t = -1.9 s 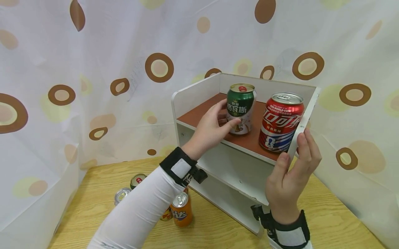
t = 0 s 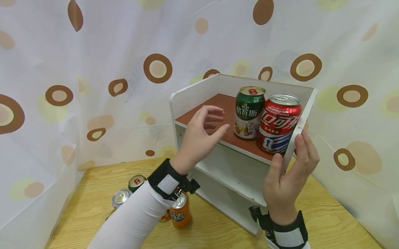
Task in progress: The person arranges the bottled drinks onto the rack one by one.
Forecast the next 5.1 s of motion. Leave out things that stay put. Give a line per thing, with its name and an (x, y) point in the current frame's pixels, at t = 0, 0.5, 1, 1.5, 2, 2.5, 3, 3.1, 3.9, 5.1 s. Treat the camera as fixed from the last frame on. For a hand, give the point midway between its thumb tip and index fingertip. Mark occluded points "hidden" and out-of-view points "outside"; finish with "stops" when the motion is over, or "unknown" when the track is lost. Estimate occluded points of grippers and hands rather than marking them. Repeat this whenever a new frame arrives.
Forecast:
left hand: (229, 120) (209, 144) (203, 179) (195, 193) (196, 199) (194, 200) (193, 200) (193, 200) (194, 203) (198, 209)

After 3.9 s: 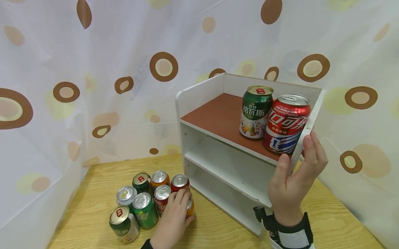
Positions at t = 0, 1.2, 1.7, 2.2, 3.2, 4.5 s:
orange Fanta can: (188, 209) (190, 214) (190, 215) (190, 214) (189, 211) (196, 160)
left hand: (198, 202) (201, 208) (202, 208) (200, 207) (200, 206) (207, 151)

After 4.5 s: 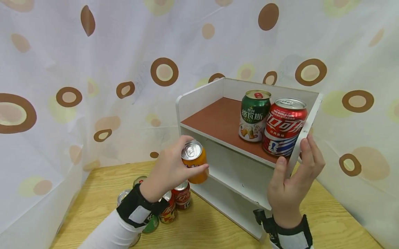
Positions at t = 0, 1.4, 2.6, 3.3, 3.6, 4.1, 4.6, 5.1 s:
orange Fanta can: (196, 163) (200, 117) (205, 113) (209, 111) (212, 110) stops
left hand: (206, 154) (209, 107) (214, 101) (217, 99) (220, 98) (219, 100) (213, 110) (213, 111)

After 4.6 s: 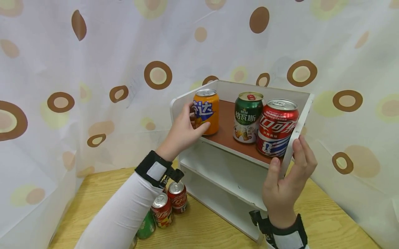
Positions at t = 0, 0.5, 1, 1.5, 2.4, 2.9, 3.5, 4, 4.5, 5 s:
orange Fanta can: (206, 112) (207, 112) (212, 112) (219, 113) stops
left hand: (207, 112) (207, 113) (211, 113) (219, 115) (222, 116) (211, 117) (187, 132) (163, 155) (142, 182) (130, 201)

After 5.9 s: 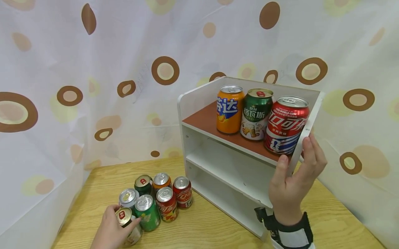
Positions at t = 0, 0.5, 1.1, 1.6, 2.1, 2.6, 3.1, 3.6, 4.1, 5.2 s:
green and white kvass can: (128, 227) (128, 226) (128, 227) (128, 227) (126, 226) (117, 212) (123, 189) (135, 165) (149, 142) (185, 117)
left hand: (138, 209) (139, 215) (138, 218) (138, 219) (137, 216) (129, 202) (136, 178) (147, 154) (157, 133) (190, 111)

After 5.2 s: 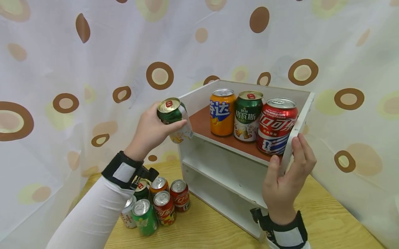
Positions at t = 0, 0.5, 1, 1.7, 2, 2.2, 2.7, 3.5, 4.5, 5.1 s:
green and white kvass can: (175, 120) (184, 117) (187, 114) (191, 112) (193, 110) (194, 109) (195, 108) stops
left hand: (184, 115) (191, 111) (194, 106) (197, 104) (198, 103) (199, 103) (201, 102) (202, 111) (201, 112) (199, 114)

